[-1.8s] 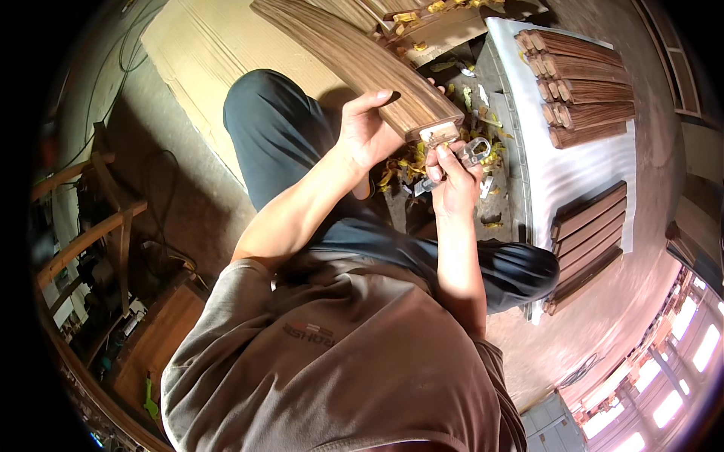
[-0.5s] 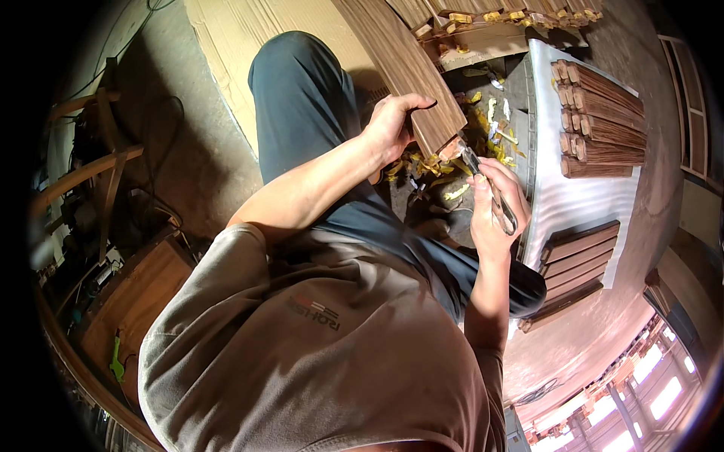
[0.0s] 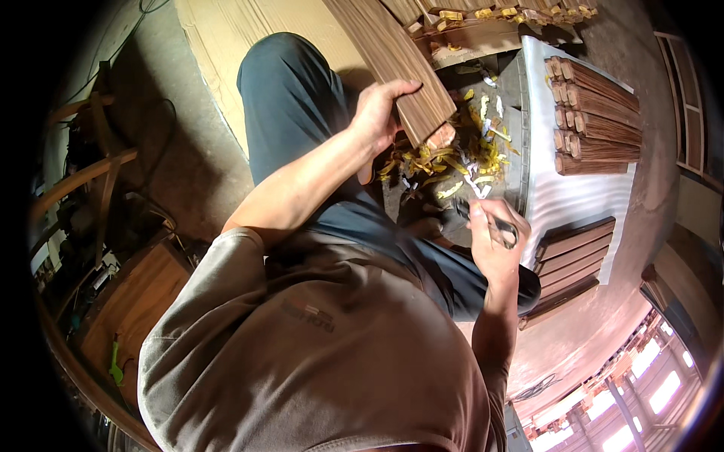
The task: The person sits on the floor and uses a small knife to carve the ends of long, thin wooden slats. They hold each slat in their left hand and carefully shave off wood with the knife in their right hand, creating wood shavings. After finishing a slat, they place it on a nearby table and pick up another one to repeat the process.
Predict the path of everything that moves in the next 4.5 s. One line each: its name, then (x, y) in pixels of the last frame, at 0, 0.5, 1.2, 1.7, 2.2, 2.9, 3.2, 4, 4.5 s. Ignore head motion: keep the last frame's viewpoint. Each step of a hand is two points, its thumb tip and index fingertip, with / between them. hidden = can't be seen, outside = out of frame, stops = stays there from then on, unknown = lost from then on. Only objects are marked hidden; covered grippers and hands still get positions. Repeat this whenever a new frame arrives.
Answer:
curved wooden slat: (387, 54) (379, 49) (386, 42) (374, 34) (346, 47) (369, 48) (372, 48) stops
metal utility knife: (486, 220) (447, 163) (492, 115) (483, 162) (447, 191) (520, 128) (446, 25) (390, 22) outside
left hand: (414, 82)/(414, 83) (403, 77)/(411, 77) (415, 77)/(421, 76) (360, 37)/(420, 46) (382, 53)/(383, 56) (371, 83)/(424, 101) (374, 89)/(424, 99) (373, 94)/(426, 100) (374, 96)/(428, 104)
right hand: (478, 205)/(476, 203) (446, 148)/(443, 129) (469, 109)/(465, 110) (463, 151)/(457, 151) (448, 190)/(446, 187) (511, 119)/(503, 114) (450, 7)/(443, 9) (378, 6)/(384, 16) outside/(430, 1)

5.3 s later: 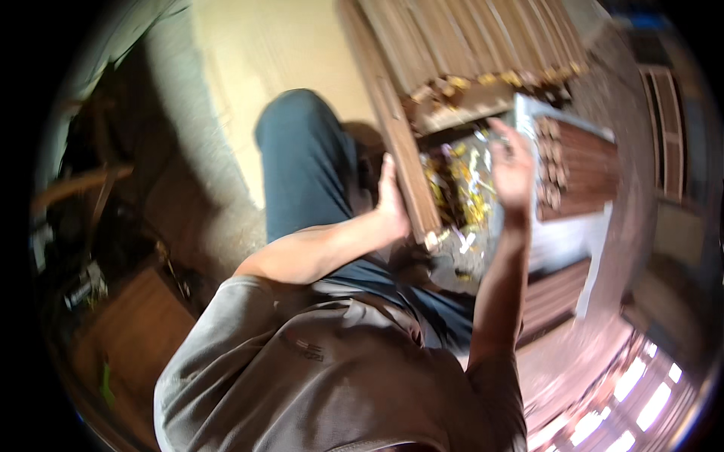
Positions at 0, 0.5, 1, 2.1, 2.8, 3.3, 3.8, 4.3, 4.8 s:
curved wooden slat: (391, 122) (405, 103) outside (433, 128) (401, 147) (401, 142) (395, 144) stops
metal utility knife: (505, 147) (449, 187) (534, 270) (528, 224) (505, 242) (488, 260) (529, 265) (503, 271) (501, 271)
left hand: (386, 152)/(436, 166) (381, 73)/(413, 100) outside (426, 155)/(465, 113) (442, 201)/(483, 191) (445, 199)/(481, 186) (423, 200)/(472, 187) (418, 204)/(470, 189) (416, 205)/(466, 190)
right hand: (488, 138)/(495, 125) (437, 201)/(458, 189) (523, 260)/(520, 253) (523, 207)/(524, 205) (483, 227)/(484, 229) (496, 233)/(488, 233) (571, 282)/(545, 258) (497, 256)/(498, 252) (495, 255)/(492, 254)

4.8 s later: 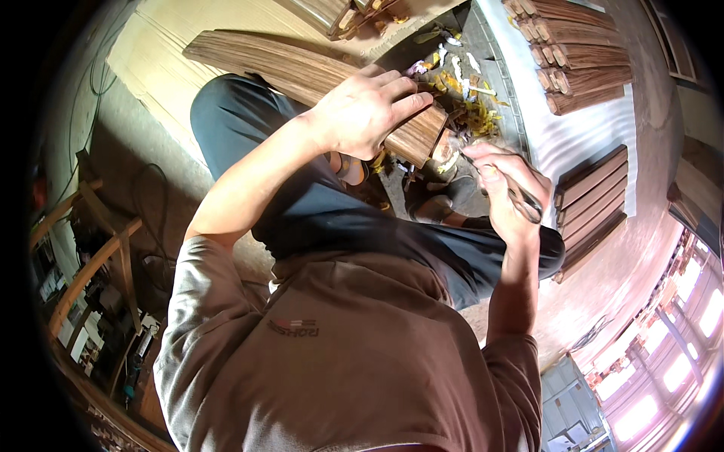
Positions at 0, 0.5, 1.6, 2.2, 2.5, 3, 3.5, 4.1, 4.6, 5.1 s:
curved wooden slat: (319, 79) (312, 67) (310, 67) (310, 56) (306, 56) (283, 58) (352, 62) (418, 13) (553, 125) hidden
metal utility knife: (501, 182) (508, 158) (489, 110) (542, 210) (504, 157) (456, 121) (538, 141) (492, 138) (553, 184) (705, 246)
left hand: (380, 134)/(428, 95) (381, 109)/(421, 67) (376, 114)/(420, 71) (388, 92)/(423, 50) (391, 92)/(423, 52) (309, 76)/(268, 52) (211, 50)/(229, 39) outside (485, 84)/(498, 84) (605, 217)/(623, 162)
right hand: (484, 163)/(483, 163) (487, 130)/(480, 119) (464, 110)/(460, 109) (521, 196)/(513, 190) (493, 149)/(495, 158) (435, 89)/(437, 94) (509, 135)/(510, 119) (491, 126)/(482, 106) (573, 155)/(565, 150) (712, 221)/(715, 195)

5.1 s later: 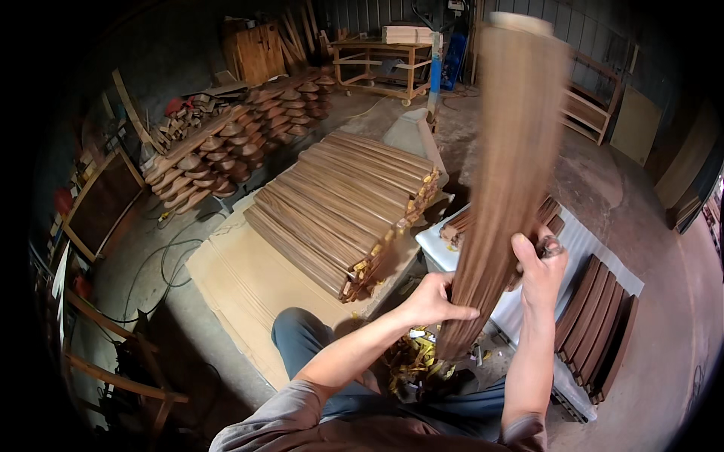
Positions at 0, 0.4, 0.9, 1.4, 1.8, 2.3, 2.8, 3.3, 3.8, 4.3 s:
curved wooden slat: (503, 192) (437, 209) (563, 300) (598, 372) (611, 353) (601, 331) stops
metal utility knife: (545, 249) (535, 307) (559, 379) (573, 418) (592, 407) (591, 350) (506, 318) (447, 344) (396, 316) (390, 333)
curved wooden slat: hidden hidden hidden hidden hidden hidden (298, 255) (299, 265) (322, 281) (312, 305)
left hand: (476, 315)/(477, 283) (471, 249)/(466, 241) (524, 314)/(529, 296) (418, 323)/(416, 321) (402, 346)/(402, 336) (401, 338)/(399, 329) (302, 269)/(300, 270) (336, 281)/(335, 286) (353, 307)/(364, 299) (334, 327)/(360, 313)
right hand: (512, 241)/(524, 223) (491, 323)/(529, 284) (540, 379)/(559, 374) (565, 413)/(572, 421) (585, 388)/(592, 395) (592, 347)/(591, 350) (506, 320)/(508, 318) (442, 346)/(447, 343) (379, 321)/(381, 318) (375, 338)/(376, 330)

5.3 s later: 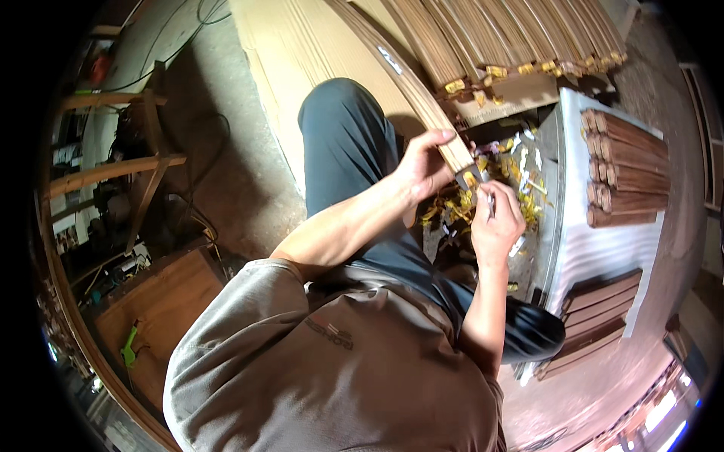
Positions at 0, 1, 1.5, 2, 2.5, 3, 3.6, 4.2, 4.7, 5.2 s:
metal utility knife: (490, 199) (462, 93) (445, 84) (494, 59) (499, 80) (529, 232) (475, 216) (487, 210) (536, 226) (519, 240)
curved wooden slat: (405, 79) (427, 113) (426, 114) (425, 112) (423, 116) (417, 86) (416, 94) (421, 93) (416, 103) (426, 109)
left hand: (447, 131)/(458, 131) (476, 177)/(475, 171) (474, 179)/(470, 172) (470, 175)/(467, 171) (466, 176)/(467, 174) (447, 121)/(467, 126) (451, 129)/(462, 135) (455, 125)/(460, 132) (445, 142)/(464, 139) (444, 143)/(473, 137)
right hand: (484, 192)/(487, 185) (461, 84)/(461, 81) (435, 72)/(436, 80) (471, 57)/(472, 68) (479, 82)/(479, 91) (510, 222)/(520, 211) (479, 212)/(479, 199) (474, 205)/(483, 195) (542, 213)/(525, 207) (528, 231)/(525, 222)

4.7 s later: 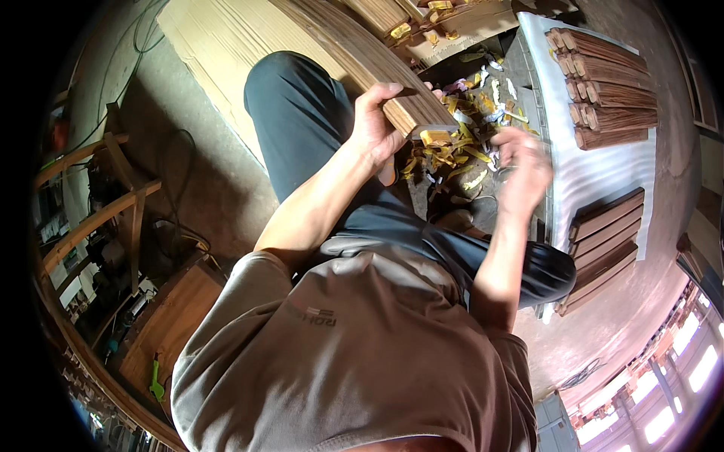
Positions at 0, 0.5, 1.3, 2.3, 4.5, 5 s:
metal utility knife: (518, 153) (501, 170) (497, 191) (510, 140) (475, 170) (509, 163)
curved wooden slat: (356, 54) (367, 57) (368, 54) (362, 48) (371, 39) (356, 34)
left hand: (396, 85)/(420, 79) (394, 85)/(427, 74) (381, 77)/(421, 59) (372, 74)/(422, 45) (401, 75)/(431, 54) (405, 71)/(431, 58)
right hand: (522, 138)/(501, 134) (507, 157)/(503, 148) (482, 166)/(486, 157) (510, 138)/(503, 118) (449, 162)/(454, 159) (498, 161)/(513, 164)

